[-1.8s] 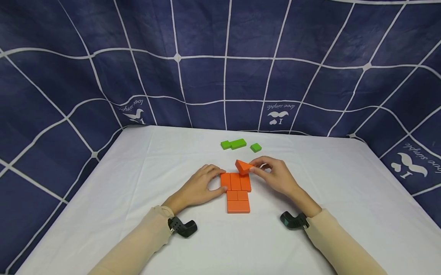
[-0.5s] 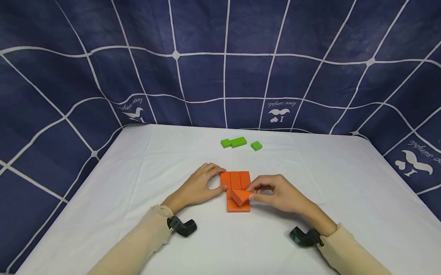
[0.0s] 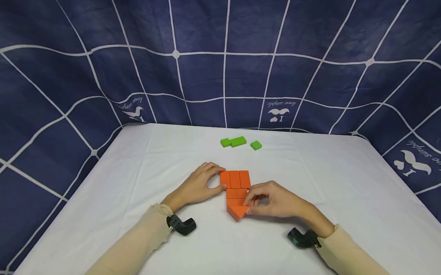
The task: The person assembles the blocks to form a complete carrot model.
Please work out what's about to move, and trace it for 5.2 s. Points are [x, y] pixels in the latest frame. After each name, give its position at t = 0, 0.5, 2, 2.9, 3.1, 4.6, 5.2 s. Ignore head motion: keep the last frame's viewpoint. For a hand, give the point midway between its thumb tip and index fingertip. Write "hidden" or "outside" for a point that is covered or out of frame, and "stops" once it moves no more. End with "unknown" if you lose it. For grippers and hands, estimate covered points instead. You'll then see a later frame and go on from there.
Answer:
green rectangular block: [238, 141] [238, 141] [238, 141] [238, 141] [238, 141] [240, 150] [237, 159]
right hand: [245, 213] [245, 217] [251, 168] [256, 145] [251, 143] [244, 152] [242, 160]

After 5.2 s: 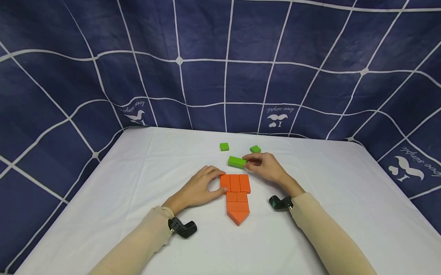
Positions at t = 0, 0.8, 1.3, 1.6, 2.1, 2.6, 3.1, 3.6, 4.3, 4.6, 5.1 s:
green rectangular block: [237, 162] [234, 168] stops
small green square block: [256, 149] [256, 149] [256, 149] [256, 149] [256, 149] [256, 149] [255, 149] [255, 150] [248, 152] [248, 153] [246, 159]
right hand: [242, 164] [240, 168] [239, 171] [239, 171] [240, 169] [249, 155] [255, 149] [255, 150] [248, 152] [247, 153] [244, 160]

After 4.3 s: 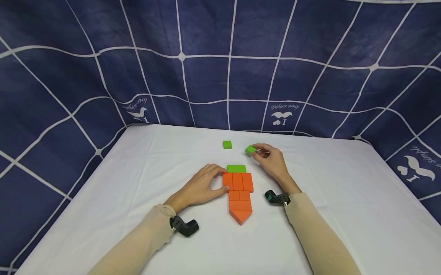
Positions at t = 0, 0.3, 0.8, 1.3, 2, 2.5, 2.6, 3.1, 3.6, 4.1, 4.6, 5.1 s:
small green square block: [251, 150] [251, 152] [249, 158] [247, 162] stops
right hand: [251, 151] [250, 152] [247, 158] [245, 163] [244, 163] [245, 161] [246, 161] [246, 159] [244, 151] [237, 145] [231, 143] [227, 145]

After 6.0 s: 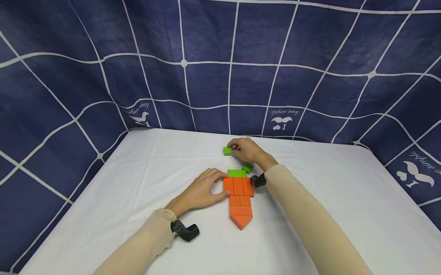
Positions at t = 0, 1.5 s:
small green square block: [227, 151] [225, 167]
right hand: [227, 150] [225, 167]

